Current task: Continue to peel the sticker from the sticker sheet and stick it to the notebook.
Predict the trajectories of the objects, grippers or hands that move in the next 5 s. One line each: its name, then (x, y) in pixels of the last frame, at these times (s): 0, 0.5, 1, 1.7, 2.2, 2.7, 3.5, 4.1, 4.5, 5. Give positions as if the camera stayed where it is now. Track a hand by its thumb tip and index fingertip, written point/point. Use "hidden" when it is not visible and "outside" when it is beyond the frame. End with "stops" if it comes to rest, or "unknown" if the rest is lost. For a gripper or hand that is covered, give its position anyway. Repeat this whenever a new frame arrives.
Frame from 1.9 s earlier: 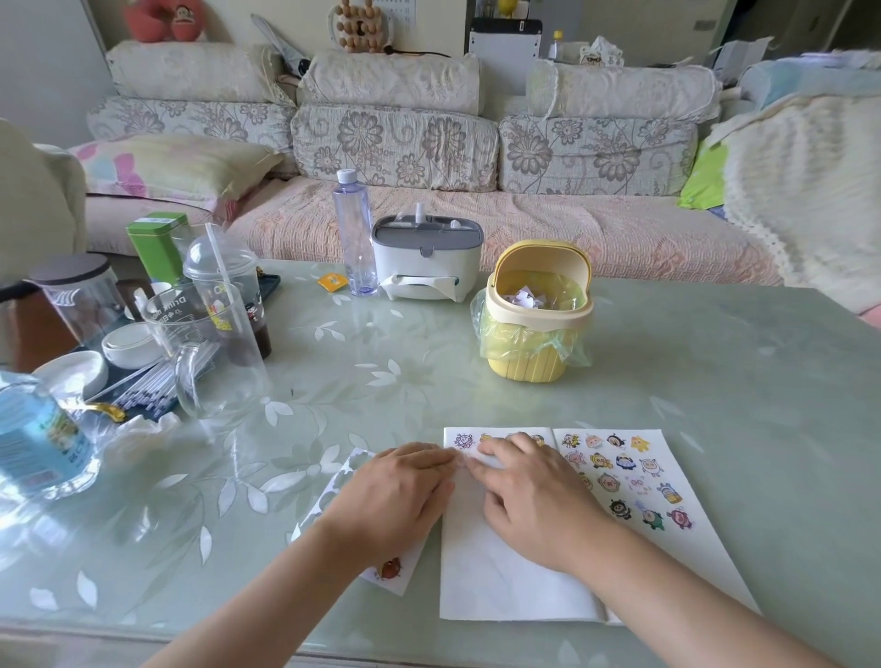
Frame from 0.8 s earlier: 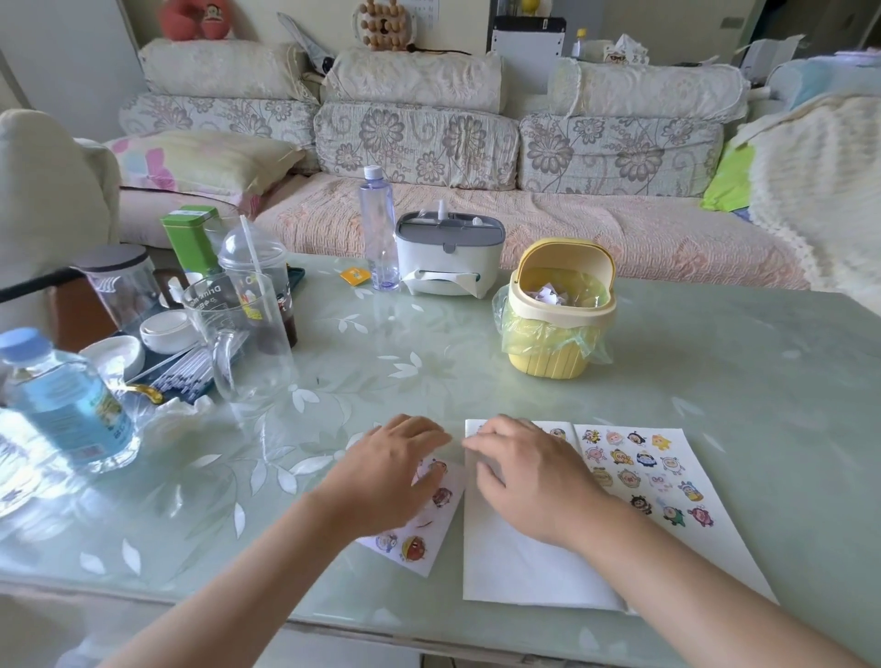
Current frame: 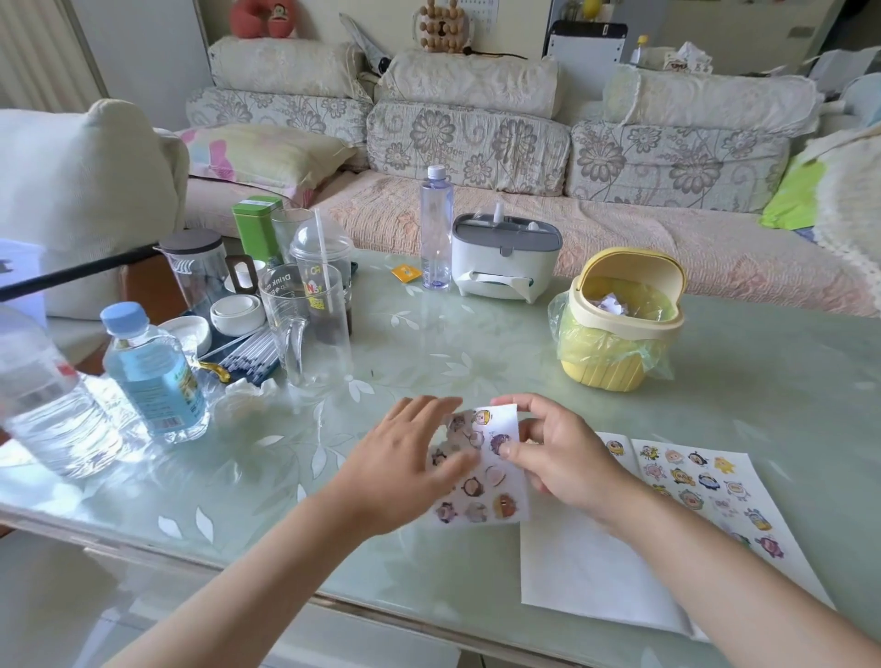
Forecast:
cartoon sticker sheet: (475, 468) (490, 461) (504, 476) (503, 485) (500, 472) (498, 479) (487, 459) (499, 518) (495, 532) (482, 504)
yellow cartoon sticker: (483, 416) (496, 405) (500, 412) hidden hidden hidden (472, 444) (477, 455) (480, 460) (485, 468)
red and yellow cartoon sticker: (505, 505) (523, 503) (543, 501) (524, 455) (514, 430) (513, 431) hidden hidden hidden hidden
left hand: (479, 448)/(465, 397) (482, 420)/(484, 429) (503, 416)/(505, 425) (469, 444)/(480, 443) (449, 480)/(467, 477) (451, 481)/(472, 474) (475, 449)/(470, 465) (458, 457)/(459, 465) (456, 475)/(470, 476) (459, 467)/(447, 449)
right hand: (500, 446)/(492, 407) (513, 416)/(506, 398) (511, 413)/(510, 417) (499, 447)/(503, 460) (494, 477)/(494, 492) (478, 475)/(482, 489) (483, 429)/(481, 443) (482, 447)/(475, 450) (479, 479)/(479, 489) (496, 462)/(486, 467)

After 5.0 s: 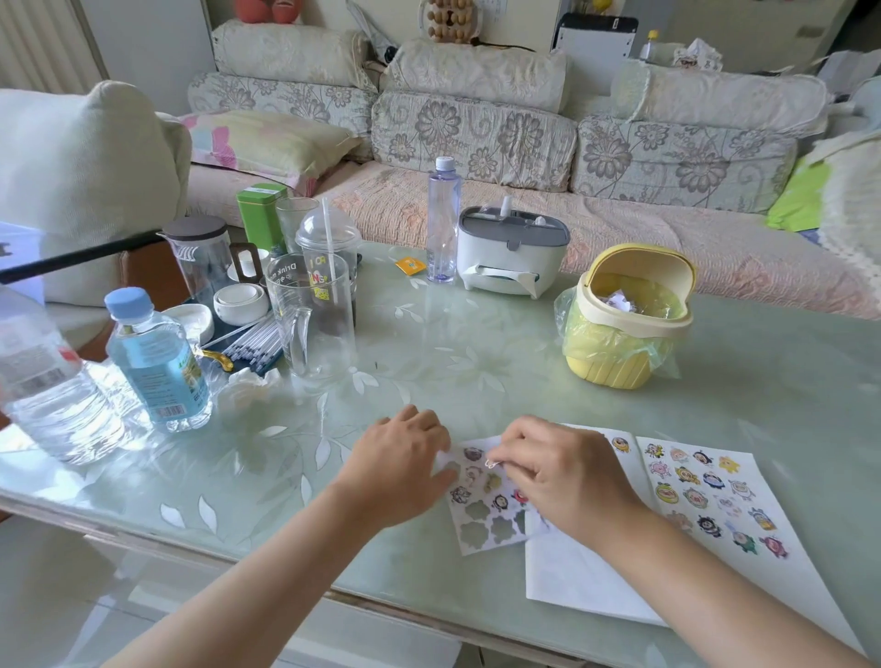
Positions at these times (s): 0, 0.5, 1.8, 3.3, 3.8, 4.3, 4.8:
yellow cartoon sticker: (491, 463) (540, 420) (575, 401) (580, 407) (582, 404) (582, 398) (590, 393)
left hand: (465, 461)/(453, 443) (538, 423)/(538, 405) (567, 397)/(568, 405) (573, 401)/(572, 414) (573, 397)/(575, 408) (575, 392)/(575, 403) (587, 391)/(586, 399)
right hand: (503, 457)/(493, 462) (546, 422)/(533, 410) (579, 397)/(578, 408) (584, 403)/(588, 419) (589, 395)/(588, 412) (589, 392)/(586, 406) (594, 389)/(588, 400)

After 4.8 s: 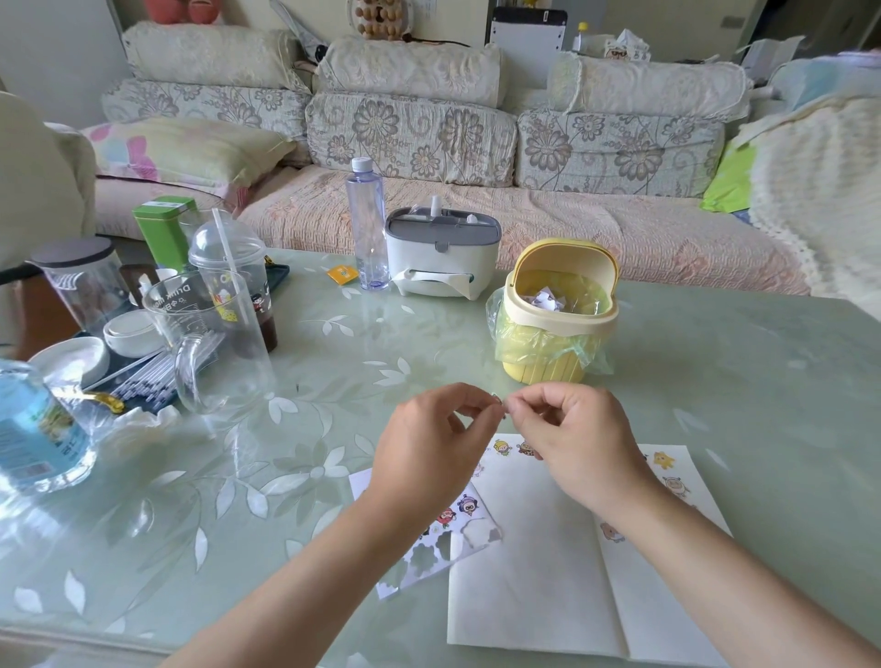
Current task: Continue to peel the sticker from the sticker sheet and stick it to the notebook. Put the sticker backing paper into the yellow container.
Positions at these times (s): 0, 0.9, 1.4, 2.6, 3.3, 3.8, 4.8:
cartoon sticker sheet: (429, 523) (429, 523) (429, 523) (429, 523) (429, 523) (395, 526) (385, 498)
yellow cartoon sticker: (504, 406) (520, 386) (499, 363) (520, 395) (524, 407) (503, 469) (495, 472)
small sticker backing paper: hidden (524, 384) (556, 302) hidden hidden hidden hidden
left hand: (500, 405)/(500, 414) (518, 386)/(516, 400) (501, 359)/(495, 378) (504, 388)/(510, 401) (491, 422)/(494, 402) (467, 456)/(471, 421) (475, 487)/(497, 473)
right hand: (509, 401)/(502, 414) (527, 381)/(521, 386) (561, 299)/(560, 305) (529, 390)/(520, 395) (530, 405)/(528, 419) (500, 458)/(510, 475) (527, 495)/(505, 487)

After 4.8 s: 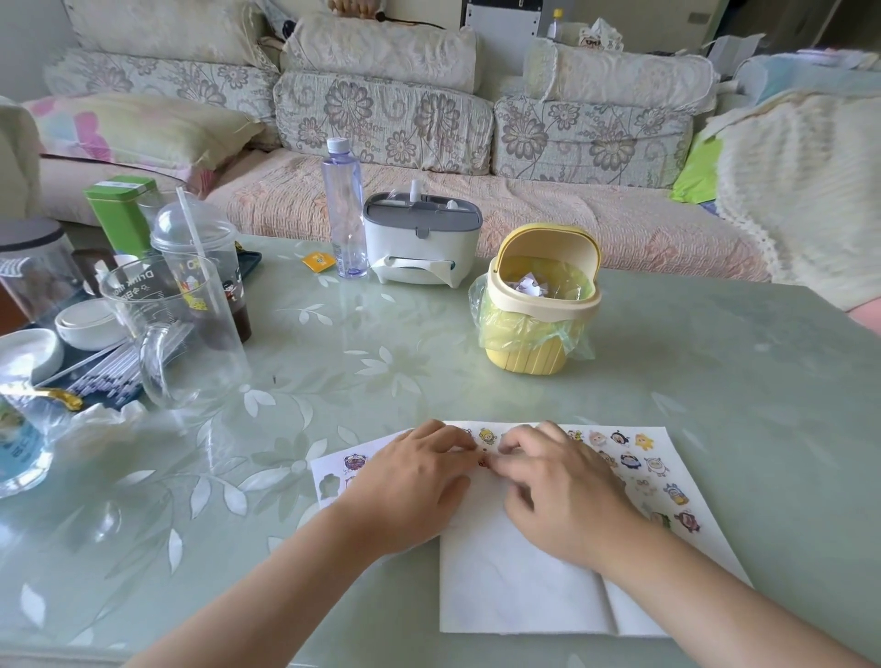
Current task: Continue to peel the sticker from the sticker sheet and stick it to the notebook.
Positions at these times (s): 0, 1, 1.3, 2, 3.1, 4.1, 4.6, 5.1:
cartoon sticker sheet: (372, 482) (372, 482) (372, 482) (372, 482) (380, 496) (388, 484) (402, 491) (410, 484)
left hand: (464, 475)/(485, 459) (487, 485)/(483, 457) (488, 496)/(487, 473) (478, 477)/(489, 460) (400, 507)/(389, 433) (373, 451)/(370, 453) (399, 427)/(407, 433) (408, 419)/(413, 425)
right hand: (516, 481)/(493, 473) (518, 515)/(496, 478) (511, 504)/(491, 469) (518, 519)/(494, 480) (409, 504)/(433, 464) (443, 431)/(428, 402) (404, 426)/(398, 402) (419, 401)/(414, 403)

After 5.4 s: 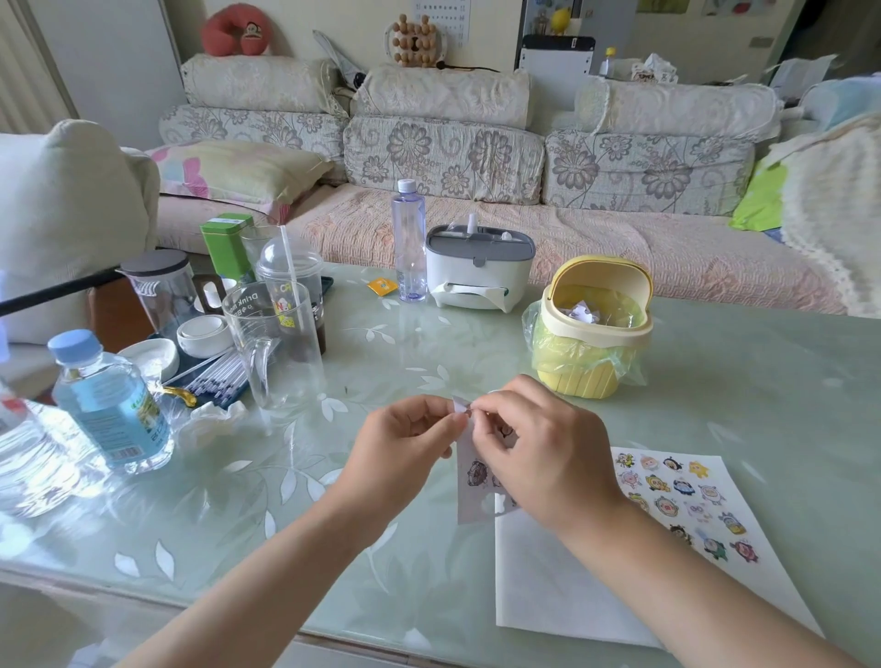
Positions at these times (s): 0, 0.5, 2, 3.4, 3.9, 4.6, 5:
cartoon sticker sheet: (482, 471) (479, 481) (453, 487) (478, 546) (472, 541) (454, 511) (444, 525)
red and yellow cartoon sticker: hidden hidden (466, 419) (473, 468) (482, 456) (500, 424) (514, 427)
left hand: (463, 416)/(470, 425) (458, 424)/(460, 427) (458, 414)/(458, 423) (466, 501)/(466, 500) (459, 495)/(464, 491) (439, 467)/(464, 446) (454, 426)/(474, 418)
right hand: (483, 403)/(483, 417) (474, 409)/(484, 427) (465, 420)/(460, 441) (472, 458)/(478, 470) (479, 453)/(489, 472) (506, 426)/(496, 426) (504, 429)/(511, 423)

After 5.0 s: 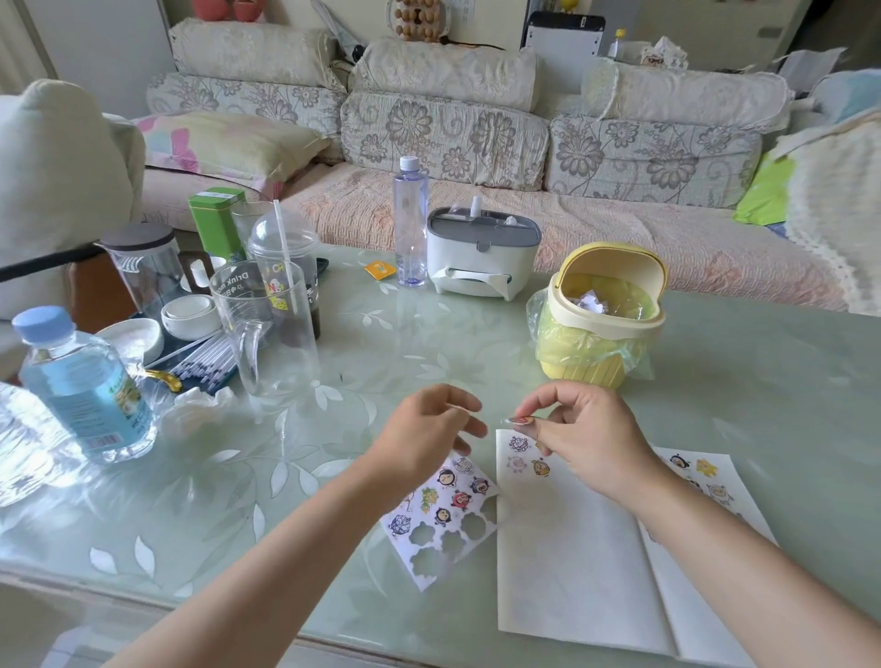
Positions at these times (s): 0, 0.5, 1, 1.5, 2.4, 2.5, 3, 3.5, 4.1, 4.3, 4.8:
red and yellow cartoon sticker: (520, 421) (547, 410) (560, 402) (561, 416) (559, 413) (555, 411) (562, 405) (559, 406) (561, 415) (563, 414) (561, 400)
left hand: (457, 419)/(478, 411) (541, 408)/(542, 407) (552, 401)/(553, 412) (557, 409)/(560, 418) (551, 408)/(564, 420) (547, 404)/(558, 416) (553, 406)/(558, 416) (548, 400)/(551, 414) (555, 412)/(554, 428) (558, 409)/(556, 427) (556, 394)/(549, 393)
right hand: (510, 423)/(518, 417) (569, 392)/(551, 391) (563, 397)/(561, 408) (567, 407)/(566, 411) (570, 410)/(583, 419) (563, 408)/(570, 416) (568, 402)/(569, 418) (566, 394)/(560, 406) (567, 410)/(571, 428) (567, 413)/(577, 434) (569, 396)/(562, 415)

